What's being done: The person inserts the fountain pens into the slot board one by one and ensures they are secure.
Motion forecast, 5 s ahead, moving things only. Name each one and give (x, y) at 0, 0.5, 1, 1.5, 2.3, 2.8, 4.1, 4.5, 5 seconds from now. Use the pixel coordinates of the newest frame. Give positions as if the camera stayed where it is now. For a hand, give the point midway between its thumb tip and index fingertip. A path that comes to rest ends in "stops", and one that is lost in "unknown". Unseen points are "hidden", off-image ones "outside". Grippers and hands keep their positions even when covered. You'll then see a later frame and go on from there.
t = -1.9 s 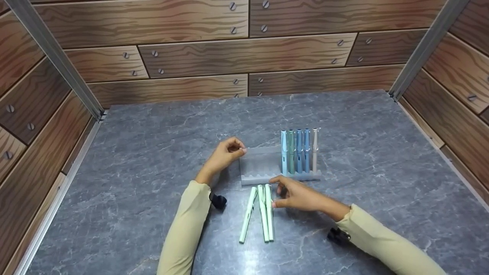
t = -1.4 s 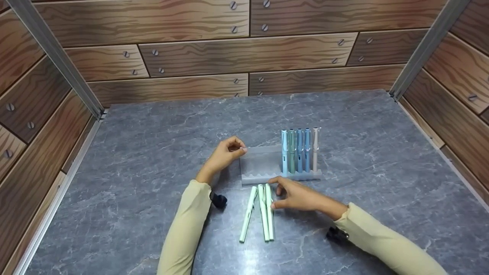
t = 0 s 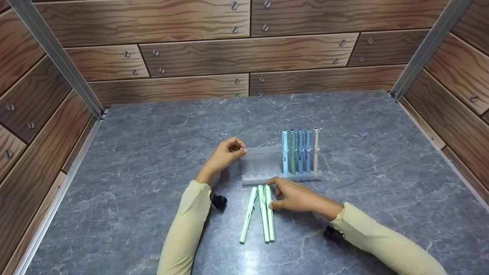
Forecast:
light green fountain pen: (270, 212) (269, 215) (268, 215) (269, 215) (268, 215) (270, 214) (276, 211) (277, 204) (278, 201)
right hand: (274, 196) (273, 199) (271, 200) (270, 200) (269, 199) (270, 199) (274, 195) (275, 189) (276, 186)

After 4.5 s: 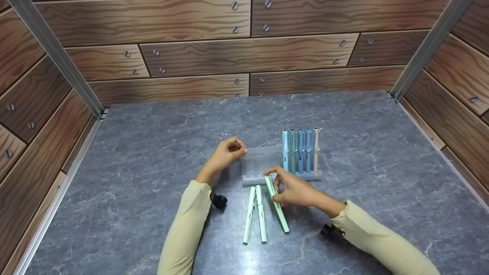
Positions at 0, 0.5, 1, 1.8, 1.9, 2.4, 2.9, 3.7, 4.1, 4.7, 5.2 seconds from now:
light green fountain pen: (277, 204) (278, 201) (280, 198) (282, 183) (282, 181) (283, 173) (283, 163) (282, 155) (281, 153) (280, 154) (279, 156)
right hand: (275, 189) (277, 186) (278, 184) (283, 169) (284, 167) (286, 160) (288, 152) (288, 144) (287, 144) (284, 146) (283, 148)

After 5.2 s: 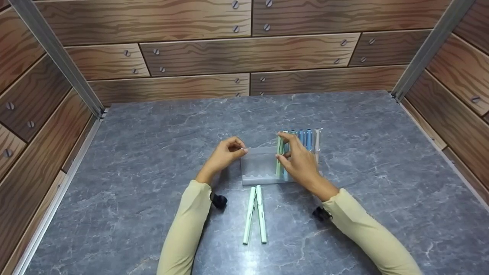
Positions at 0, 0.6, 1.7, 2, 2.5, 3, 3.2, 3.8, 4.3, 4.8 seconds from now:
right hand: (283, 148) (282, 149) (282, 147) (283, 147) (283, 146) (282, 149) (280, 152) (275, 164) (269, 178) (266, 187)

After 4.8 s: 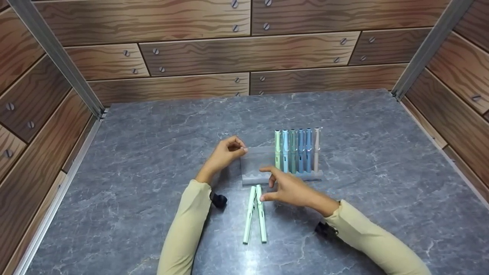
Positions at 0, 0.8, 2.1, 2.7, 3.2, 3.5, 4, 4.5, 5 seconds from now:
light green fountain pen: (261, 214) (261, 214) (261, 213) (263, 215) (264, 216) (263, 215) (263, 214) (265, 214) (267, 205)
right hand: (266, 186) (265, 197) (264, 198) (264, 200) (266, 201) (265, 200) (264, 199) (265, 199) (267, 189)

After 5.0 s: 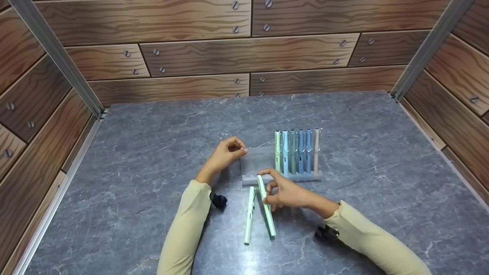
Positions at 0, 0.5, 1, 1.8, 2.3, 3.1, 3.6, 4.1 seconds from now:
light green fountain pen: (267, 205) (268, 198) (270, 188) (272, 178) (272, 172) (273, 162) (273, 158) (273, 154)
right hand: (267, 190) (269, 183) (272, 174) (274, 164) (276, 159) (278, 152) (279, 148) (279, 145)

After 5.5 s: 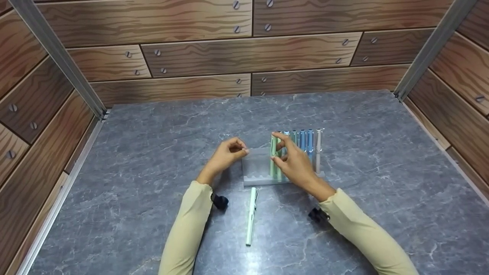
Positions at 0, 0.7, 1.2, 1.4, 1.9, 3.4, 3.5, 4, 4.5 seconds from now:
right hand: (278, 149) (277, 151) (278, 150) (277, 149) (276, 148) (278, 147) (278, 148) (273, 155) (268, 169)

